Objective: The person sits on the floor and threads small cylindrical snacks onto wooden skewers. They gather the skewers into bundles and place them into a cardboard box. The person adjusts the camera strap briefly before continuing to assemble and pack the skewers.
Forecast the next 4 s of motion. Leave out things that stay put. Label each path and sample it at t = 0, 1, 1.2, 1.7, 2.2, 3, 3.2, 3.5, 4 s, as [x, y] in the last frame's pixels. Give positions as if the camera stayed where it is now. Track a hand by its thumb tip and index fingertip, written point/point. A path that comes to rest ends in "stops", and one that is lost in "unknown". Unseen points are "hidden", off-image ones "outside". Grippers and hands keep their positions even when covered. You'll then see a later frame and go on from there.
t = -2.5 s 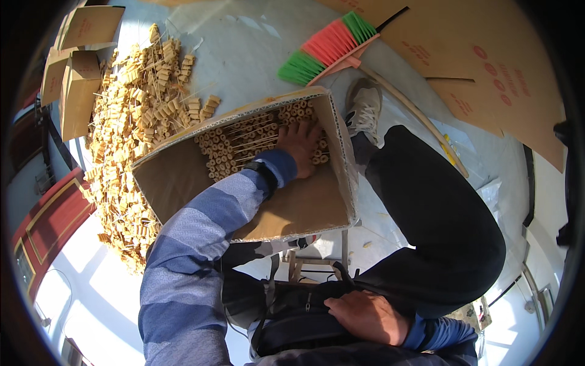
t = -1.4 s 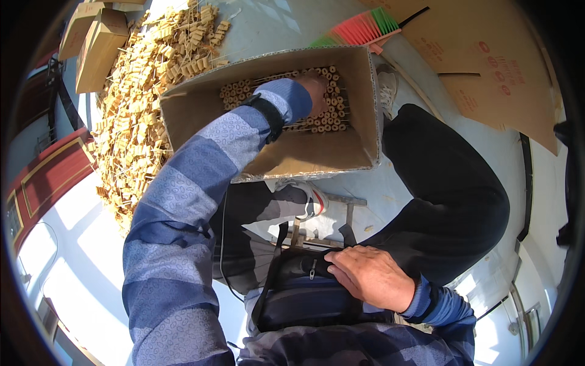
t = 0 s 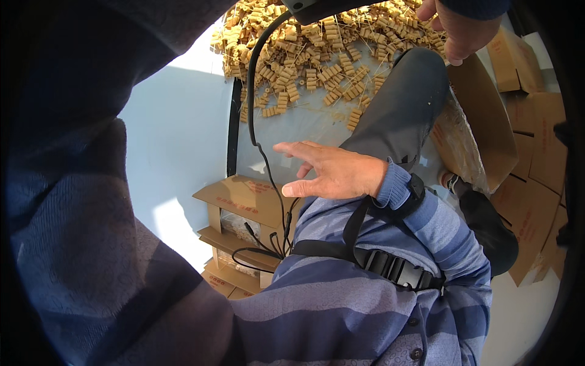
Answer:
left hand: [329, 154]/[330, 67] [305, 118]/[308, 95] [289, 172]/[302, 149] [282, 243]/[278, 250] [287, 214]/[289, 194] [286, 209]/[287, 198] [295, 206]/[294, 195] [292, 235]/[289, 224] [290, 253]/[288, 245]
right hand: [282, 186]/[285, 148] [282, 176]/[292, 188] [329, 159]/[326, 149] [280, 210]/[284, 192] [443, 297]/[434, 300] [377, 292]/[375, 285] [378, 295]/[375, 287] [384, 299]/[380, 290] [383, 299]/[381, 288]

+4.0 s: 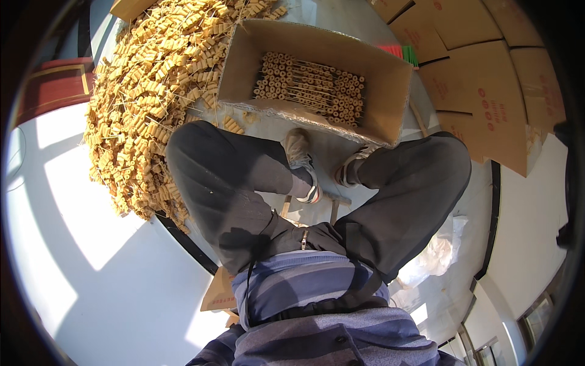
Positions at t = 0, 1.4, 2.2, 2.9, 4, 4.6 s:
open cardboard box with plastic lining: [315, 84] [315, 84] [315, 84] [324, 66] [341, 92] [343, 91]
left hand: [267, 316]/[267, 308] [259, 329]/[262, 321] unknown
right hand: [370, 301]/[367, 289] [376, 307]/[368, 295] [405, 124]/[409, 105] [399, 100]/[398, 103] [427, 111]/[430, 117] [423, 112]/[427, 110]

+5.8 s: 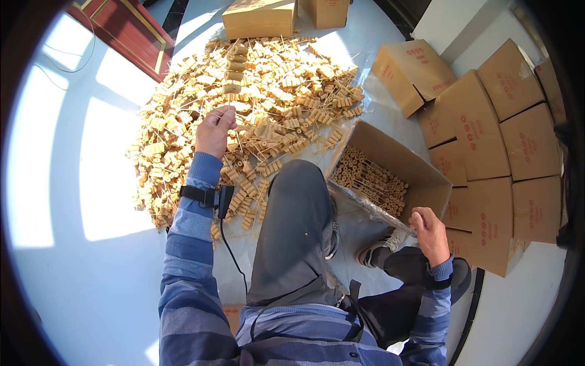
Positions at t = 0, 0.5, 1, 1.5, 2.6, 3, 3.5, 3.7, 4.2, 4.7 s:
bundle of snack skewers: [234, 78] [355, 213] [385, 210] [444, 202] [416, 190] [413, 191] [387, 196] [384, 209] [395, 239] [389, 239]
left hand: [233, 111]/[234, 110] [333, 247]/[359, 237] [337, 259]/[359, 251] [262, 204]/[264, 187] [267, 207]/[266, 205] [281, 203]/[275, 205] [228, 175]/[230, 174] [253, 197]/[256, 190] [355, 287]/[354, 281] [342, 298]/[336, 295]
right hand: [416, 214]/[413, 213] [348, 245]/[315, 216] [363, 234]/[338, 225] [438, 217]/[427, 211] [414, 215]/[402, 219] [408, 219]/[396, 224] [379, 228]/[361, 237] [367, 226]/[335, 221] [378, 258]/[350, 252] [366, 274]/[346, 273]

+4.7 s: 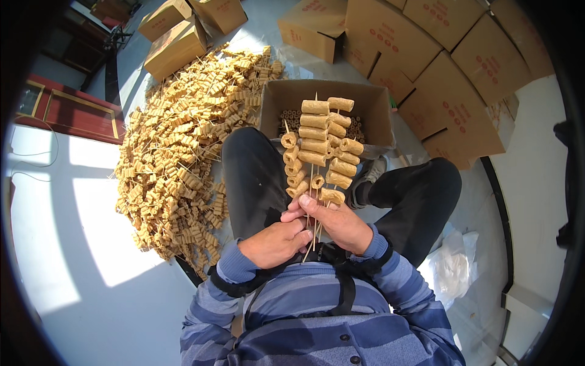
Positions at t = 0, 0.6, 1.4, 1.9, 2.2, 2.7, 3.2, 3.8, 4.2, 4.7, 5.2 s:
bundle of snack skewers: [320, 157] [304, 170] [302, 178] [294, 178] [292, 177] [296, 180] [296, 188] [280, 184] [281, 188] [278, 190] [272, 189]
left hand: [308, 236]/[307, 238] [267, 182]/[278, 159] [253, 172]/[265, 150] [254, 178]/[276, 150] [257, 184]/[281, 160] [268, 187]/[289, 163] [277, 197]/[289, 164] [245, 193]/[249, 155] [256, 189]/[262, 155] [257, 196]/[265, 161] [231, 188]/[250, 157]
right hand: [306, 197]/[292, 206] [312, 206]/[290, 223] [314, 206]/[294, 220] [312, 214]/[296, 246] [311, 209]/[304, 238] [306, 207]/[308, 223] [308, 215]/[306, 221] [326, 218]/[329, 214] [316, 226]/[316, 216] [323, 225]/[322, 217] [317, 219]/[315, 210]

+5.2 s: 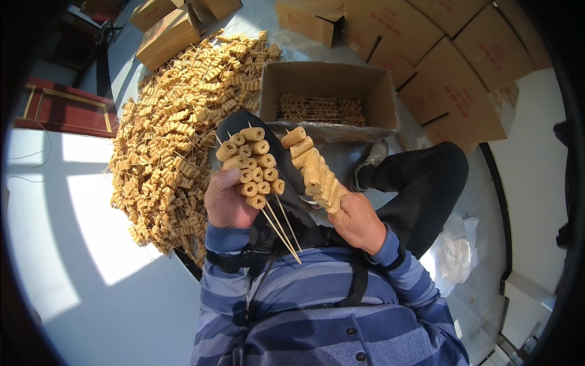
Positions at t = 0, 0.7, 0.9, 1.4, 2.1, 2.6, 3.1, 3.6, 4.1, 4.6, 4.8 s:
bundle of snack skewers: [279, 171] [286, 172] [287, 172] [263, 170] [290, 170] [297, 120] [363, 88] [371, 90] [376, 77] [335, 104] [337, 105]
left hand: [235, 171]/[254, 138] [249, 180]/[278, 131] [250, 180]/[282, 134] [237, 175]/[266, 137] [265, 174]/[302, 138] [280, 105]/[303, 97] [371, 83]/[365, 86] [378, 93]/[364, 89] [369, 90]/[371, 53] [343, 118]/[354, 96] [349, 115]/[359, 98]
right hand: [325, 202]/[323, 194] [320, 184]/[313, 225] [318, 181]/[309, 221] [330, 174]/[326, 187] [308, 198]/[310, 220] [362, 210]/[340, 189] [364, 113]/[382, 88] [378, 105]/[382, 94] [355, 145]/[361, 125] [367, 145]/[365, 134] [367, 144]/[365, 134]

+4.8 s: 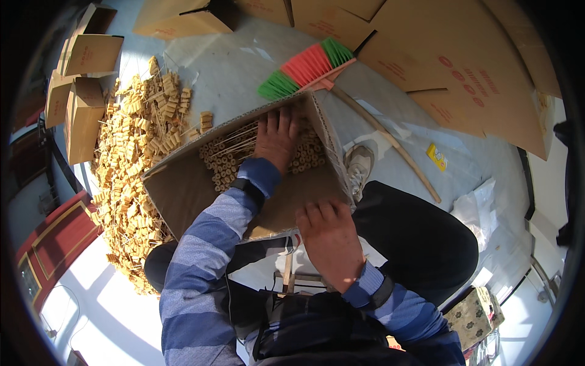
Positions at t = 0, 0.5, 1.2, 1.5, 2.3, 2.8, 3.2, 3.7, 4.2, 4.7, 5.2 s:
open cardboard box with plastic lining: [249, 169] [247, 172] [246, 173] [246, 170] [249, 178] [248, 184] [251, 184] [250, 185] [253, 182] stops
bundle of snack skewers: [265, 135] [270, 133] [270, 130] [271, 127] [283, 138] [283, 142] [287, 143] [288, 142] [290, 141] [291, 136] [291, 142]
left hand: [290, 137]/[293, 108] [292, 136]/[297, 109] [288, 123]/[290, 113] [290, 120]/[292, 110] [268, 147]/[276, 129] [268, 145]/[269, 139] [275, 137]/[277, 125] [281, 138]/[281, 126] [276, 133]/[275, 129] [277, 141]/[279, 134] [280, 143]/[284, 137]
right hand: [310, 229]/[305, 208] [306, 234]/[306, 213] [305, 232]/[305, 213] [304, 232]/[305, 214] [303, 239]/[302, 226] [291, 215]/[301, 207] [286, 207]/[298, 201] [286, 250]/[287, 237] [286, 255]/[285, 236] [292, 168]/[298, 146] [303, 140]/[305, 119]

